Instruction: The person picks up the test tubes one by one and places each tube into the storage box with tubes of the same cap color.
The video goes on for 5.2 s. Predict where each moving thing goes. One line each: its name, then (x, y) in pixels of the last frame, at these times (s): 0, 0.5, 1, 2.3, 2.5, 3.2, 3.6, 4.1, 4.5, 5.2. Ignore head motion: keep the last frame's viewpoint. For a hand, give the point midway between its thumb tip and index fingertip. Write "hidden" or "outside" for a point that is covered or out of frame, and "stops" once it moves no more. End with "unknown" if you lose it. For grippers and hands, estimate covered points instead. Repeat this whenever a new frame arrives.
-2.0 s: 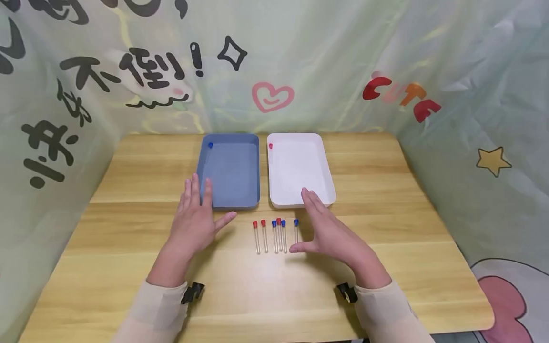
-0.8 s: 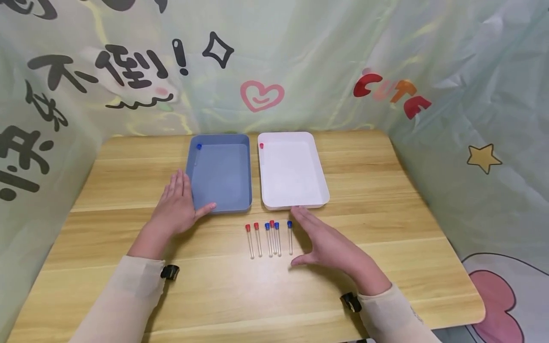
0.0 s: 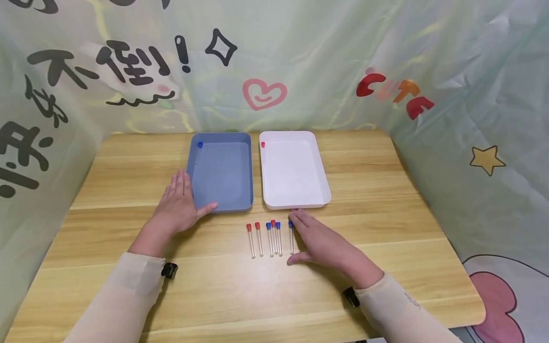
blue-capped test tube: (292, 237) (292, 237) (291, 238) (291, 236) (290, 232) (275, 227) (268, 222) (257, 217) (250, 213) (241, 202)
right hand: (294, 238) (293, 240) (294, 240) (293, 235) (291, 232) (277, 227) (270, 221) (259, 216) (252, 213) (242, 200)

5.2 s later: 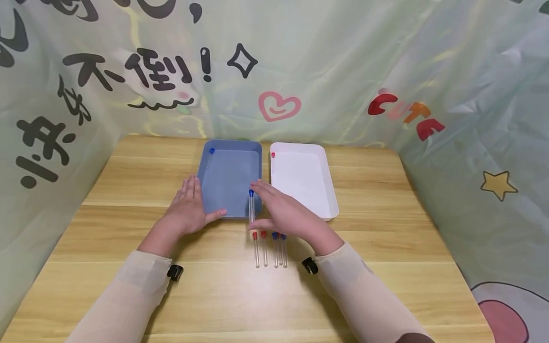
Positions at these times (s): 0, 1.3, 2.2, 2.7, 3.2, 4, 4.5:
blue-capped test tube: (252, 208) (237, 195) stops
right hand: (252, 207) (238, 195) stops

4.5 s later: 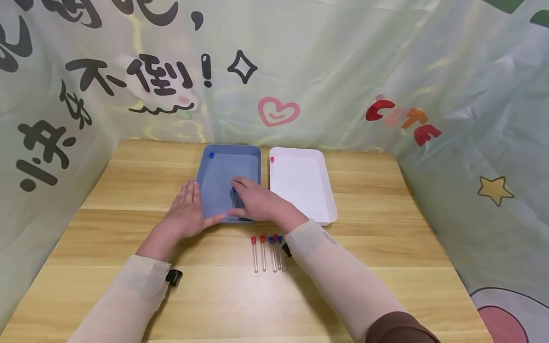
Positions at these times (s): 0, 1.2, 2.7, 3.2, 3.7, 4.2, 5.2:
right hand: (233, 196) (256, 216) (284, 251) stops

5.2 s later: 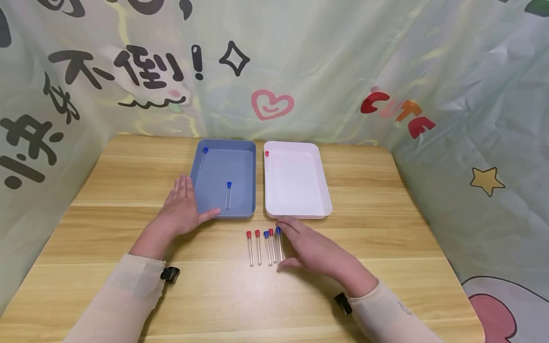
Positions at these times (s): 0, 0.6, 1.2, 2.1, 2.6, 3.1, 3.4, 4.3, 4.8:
blue-capped test tube: (280, 245) (274, 241) (266, 229) (254, 213) (247, 204) (241, 199) (239, 197) (235, 193) (234, 194)
right hand: (282, 246) (276, 241) (269, 228) (256, 213) (250, 204) (242, 199) (241, 197) (238, 193) (237, 194)

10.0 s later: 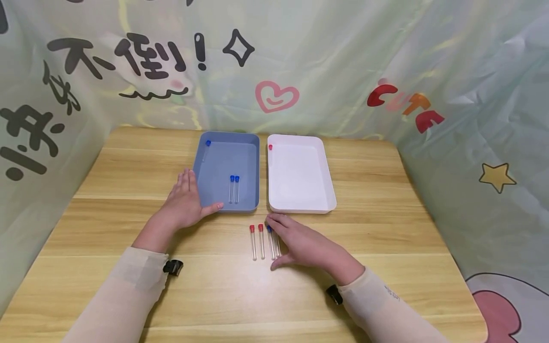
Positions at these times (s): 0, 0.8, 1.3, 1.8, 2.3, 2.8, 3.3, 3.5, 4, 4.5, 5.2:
blue-capped test tube: (272, 242) (272, 242) (272, 242) (272, 242) (274, 240) (270, 241) (272, 229) (272, 226) (269, 219) (263, 208) (255, 199)
right hand: (273, 244) (272, 244) (272, 244) (272, 243) (273, 242) (271, 241) (272, 230) (272, 227) (270, 219) (264, 208) (255, 199)

